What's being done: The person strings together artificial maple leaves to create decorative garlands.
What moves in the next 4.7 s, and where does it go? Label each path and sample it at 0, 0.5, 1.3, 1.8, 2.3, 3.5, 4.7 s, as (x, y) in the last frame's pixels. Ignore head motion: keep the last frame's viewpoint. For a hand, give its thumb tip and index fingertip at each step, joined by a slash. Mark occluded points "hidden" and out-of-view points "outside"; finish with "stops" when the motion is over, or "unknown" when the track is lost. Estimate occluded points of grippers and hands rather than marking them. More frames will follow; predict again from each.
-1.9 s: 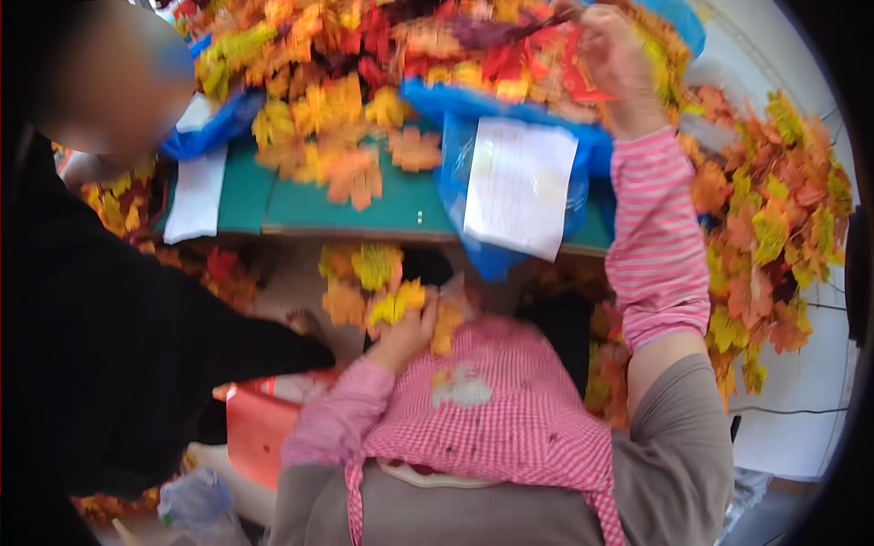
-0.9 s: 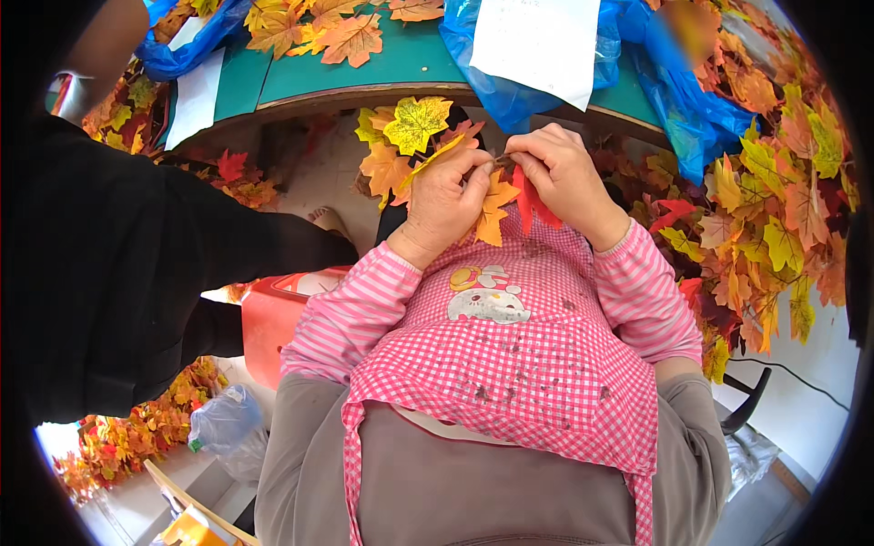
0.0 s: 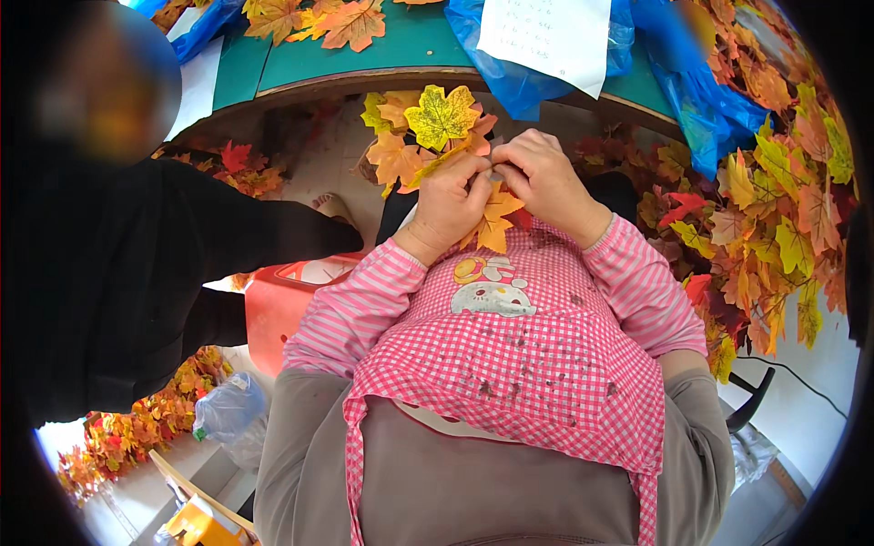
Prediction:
maple leaf garland in progress: (426, 147) (422, 148) (402, 141) (410, 138) (427, 136) (377, 131) (386, 169)
red and burgundy leaf sprig: (519, 213) (497, 204) (509, 200) (509, 190) (496, 200) (453, 197) (472, 217)
left hand: (487, 175)/(489, 168) (480, 172)/(479, 175) (468, 169)/(464, 158) (469, 170)/(469, 155) (459, 124)/(464, 132) (453, 145)/(461, 138) (474, 179)/(475, 170)
right hand: (501, 168)/(498, 161) (496, 181)/(493, 170) (522, 164)/(508, 152) (529, 139)/(523, 145) (527, 151)/(518, 139) (604, 137)/(594, 122) (737, 17)/(737, 21)

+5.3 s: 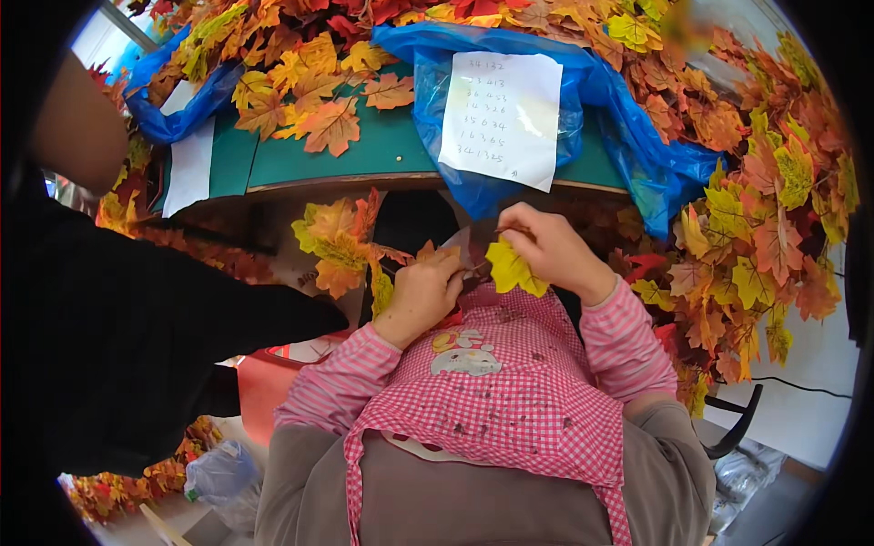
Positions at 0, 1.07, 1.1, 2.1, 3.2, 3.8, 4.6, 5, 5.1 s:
red and burgundy leaf sprig: (451, 314) (459, 310) (459, 310) (465, 315) (470, 313) stops
yellow-green leaf sprig: (513, 268) (489, 265) (489, 265) (483, 278) (482, 282) (477, 283) stops
left hand: (461, 274)/(462, 264) (459, 247)/(462, 240) (459, 246)/(462, 240) (461, 256)/(460, 250) (455, 270)/(456, 261) stops
right hand: (506, 235)/(505, 225) (484, 232)/(478, 231) (484, 233)/(477, 232) (475, 249)/(471, 241) (469, 258)/(466, 253) (462, 261)/(460, 258) (464, 267)/(461, 261) (459, 267)/(456, 260) (461, 264)/(458, 254)

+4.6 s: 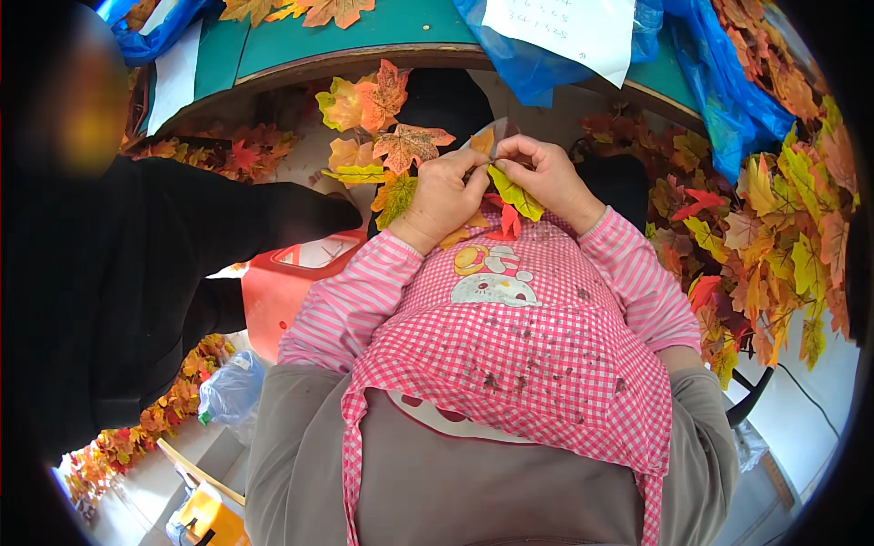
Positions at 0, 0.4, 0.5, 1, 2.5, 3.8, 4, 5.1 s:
yellow-green leaf sprig: (513, 191) (510, 190) (509, 186) (486, 193) (507, 191) (516, 191) (510, 196) (499, 212)
pale tan-orange leaf sprig: hidden hidden hidden hidden outside (564, 160) (553, 166) (537, 183)
left hand: (484, 167)/(485, 158) (484, 167)/(485, 158) (484, 162)/(485, 153) (483, 149)/(486, 146) (497, 164)/(501, 157) (509, 137)/(507, 136) (506, 136)/(502, 132) (497, 158)/(496, 153)
right hand: (499, 165)/(495, 159) (494, 166)/(490, 157) (497, 162)/(493, 150) (515, 195)/(503, 164) outside (559, 120)/(552, 113) (545, 123)/(539, 121) (521, 151)/(517, 142)

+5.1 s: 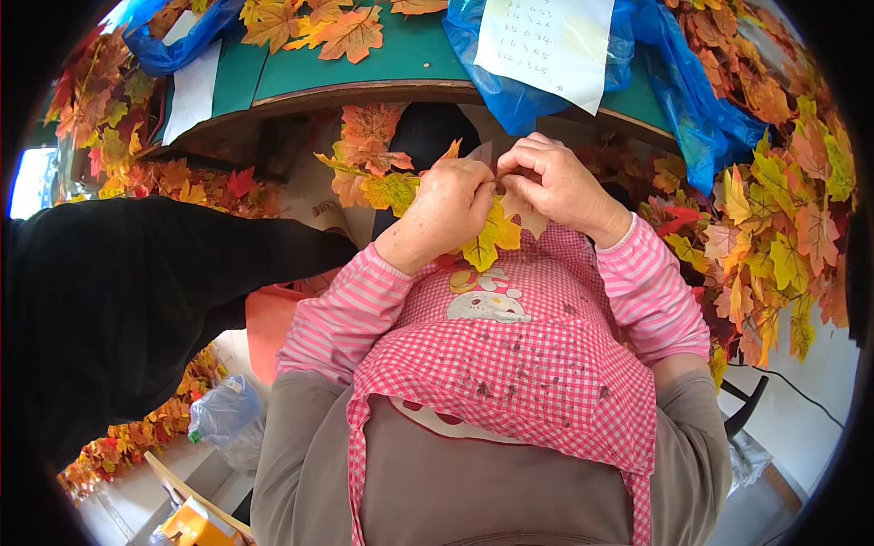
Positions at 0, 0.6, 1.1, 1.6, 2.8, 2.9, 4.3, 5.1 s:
maple leaf garland in progress: (396, 184) (398, 188) (400, 193) (398, 194) (404, 194) (404, 194) (422, 205) (408, 195)
yellow-green leaf sprig: (490, 235) (484, 244) (480, 219) (474, 219) (454, 227) (455, 228) hidden hidden
pale tan-orange leaf sprig: (524, 207) (513, 218) hidden hidden (506, 223) (503, 221) (493, 236) (475, 219)
left hand: (488, 186)/(488, 181) (484, 191)/(480, 188) (472, 171)/(473, 168) (478, 175)/(481, 174) (486, 187)/(485, 190) (486, 184)/(482, 185) (495, 199)/(500, 199) (486, 190)/(485, 199)
right hand: (510, 179)/(506, 171) (496, 187)/(495, 178) (507, 192)/(503, 173) (506, 189)/(505, 170) (548, 164)/(529, 163) (515, 175)/(499, 182) (536, 190)/(533, 179) (697, 48)/(698, 51)

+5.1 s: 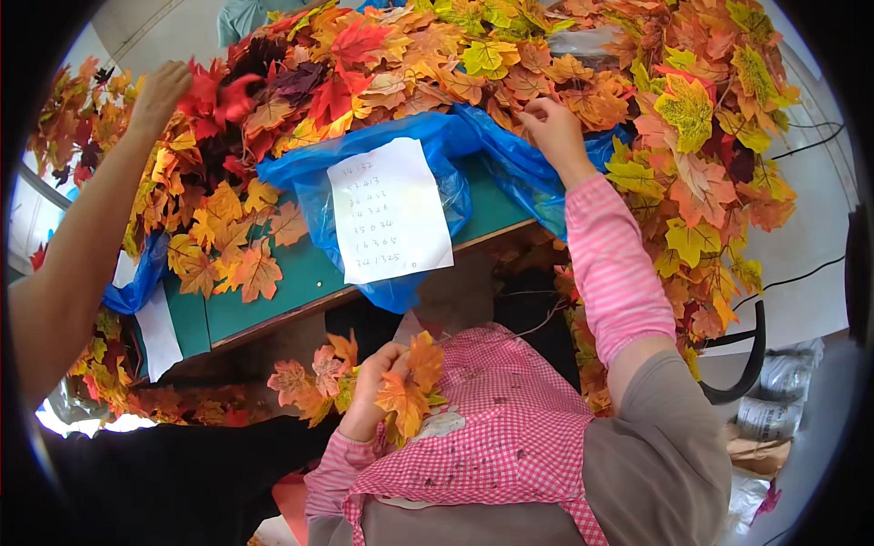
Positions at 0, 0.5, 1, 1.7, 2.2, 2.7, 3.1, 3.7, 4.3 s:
pale tan-orange leaf sprig: (412, 379) (412, 391) (433, 388) (431, 388) (432, 384) (428, 384) (434, 387) (412, 400) hidden
salmon-orange leaf sprig: (544, 120) (545, 118) (437, 364) (436, 359) (433, 355) (436, 355) (435, 361) (442, 364) (438, 370)
left hand: (410, 354)/(413, 361) (413, 360)/(416, 360) (407, 333)/(406, 329) (406, 333)/(402, 330) (404, 333)/(403, 330) (404, 334)/(403, 331) (411, 336)/(410, 333) (404, 342)/(406, 336) (417, 346)/(408, 330)
right hand: (520, 114)/(523, 113) (563, 86)/(562, 90) (425, 331)/(417, 324) (423, 329)/(417, 320) (424, 324)/(419, 318) (428, 324)/(421, 319) (425, 329)/(420, 323) (433, 303)/(430, 309) (428, 327)/(413, 315)

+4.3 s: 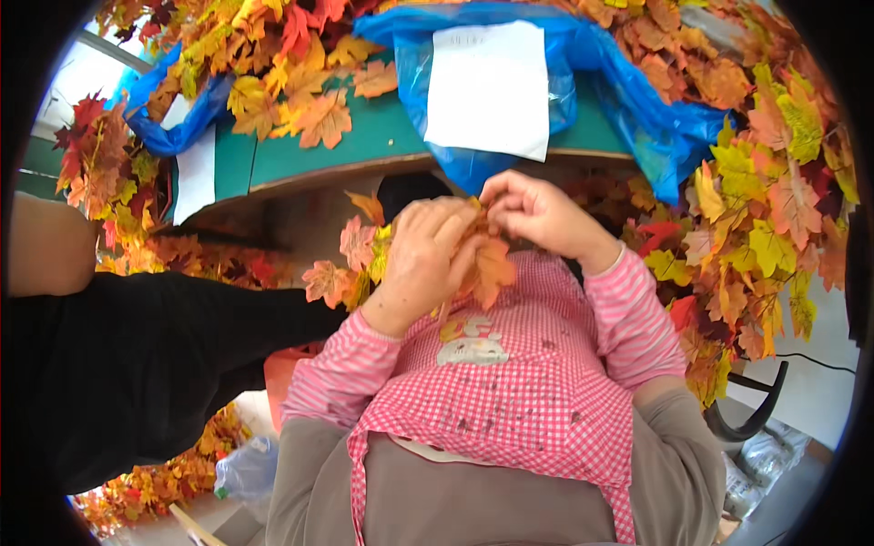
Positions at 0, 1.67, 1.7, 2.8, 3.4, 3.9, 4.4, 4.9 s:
yellow-green leaf sprig: hidden outside outside outside (516, 231) (509, 231) (508, 233) (506, 237)
left hand: (475, 236)/(472, 215) (473, 237)/(473, 234) (473, 237)/(473, 234) (482, 242)/(485, 235) (476, 215)/(476, 208) stops
right hand: (493, 220)/(481, 203) (631, 57)/(629, 46) (628, 62)/(624, 53) outside (505, 200)/(501, 195) (503, 197)/(500, 194) (502, 200)/(498, 196) (498, 207)/(495, 202)

